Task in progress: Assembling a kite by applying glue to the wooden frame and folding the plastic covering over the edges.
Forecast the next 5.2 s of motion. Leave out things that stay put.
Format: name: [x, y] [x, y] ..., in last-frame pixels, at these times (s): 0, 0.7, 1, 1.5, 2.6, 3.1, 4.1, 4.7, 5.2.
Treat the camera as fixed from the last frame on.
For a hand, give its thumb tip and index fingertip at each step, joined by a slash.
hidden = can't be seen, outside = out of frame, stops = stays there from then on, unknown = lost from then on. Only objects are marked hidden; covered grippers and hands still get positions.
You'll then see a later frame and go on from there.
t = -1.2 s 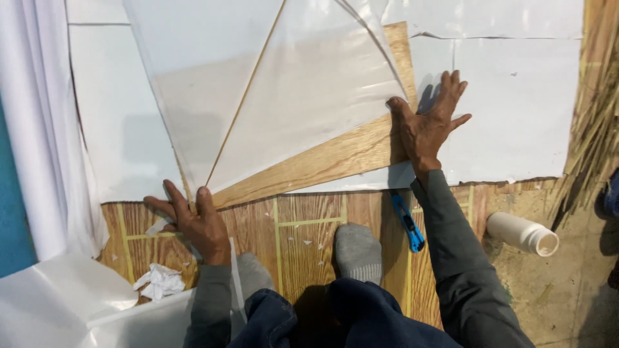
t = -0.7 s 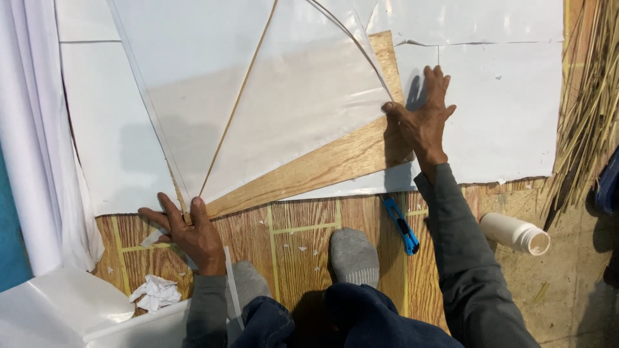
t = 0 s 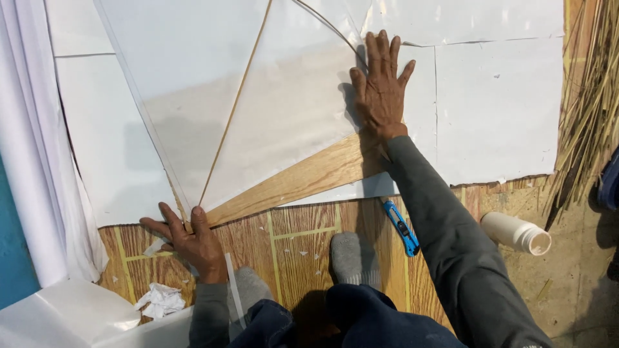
left hand: [197, 211]/[160, 206] [193, 215]/[155, 202] [199, 212]/[160, 206] [199, 211]/[161, 206] [215, 199]/[159, 202] [214, 202]/[163, 204] [198, 210]/[161, 207] [189, 214]/[159, 205] [191, 215]/[163, 206]
right hand: [356, 69]/[370, 35] [167, 205]/[148, 167] [256, 132]/[255, 89] [362, 71]/[382, 33] [302, 149]/[342, 106] [377, 104]/[436, 78] [408, 96]/[443, 78] [204, 213]/[210, 169] [340, 129]/[386, 94]

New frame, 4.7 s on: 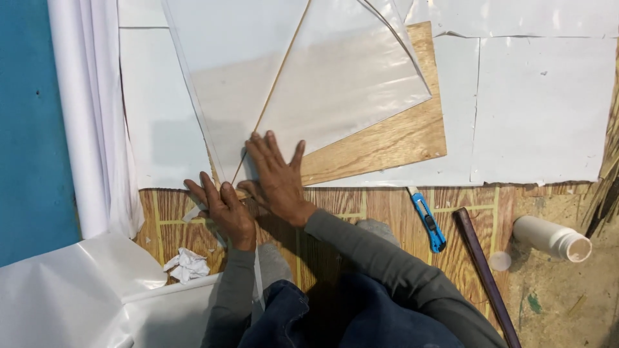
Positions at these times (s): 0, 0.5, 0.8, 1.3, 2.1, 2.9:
left hand: [223, 184]/[197, 173] [224, 185]/[200, 174] [224, 186]/[199, 176] [216, 195]/[195, 185] [212, 191]/[199, 181] [213, 195]/[201, 186]
right hand: [238, 184]/[247, 141] [375, 114]/[427, 80] [426, 96]/[478, 74] [423, 50]/[444, 20] [452, 32]/[448, 12] [451, 140]/[444, 115]

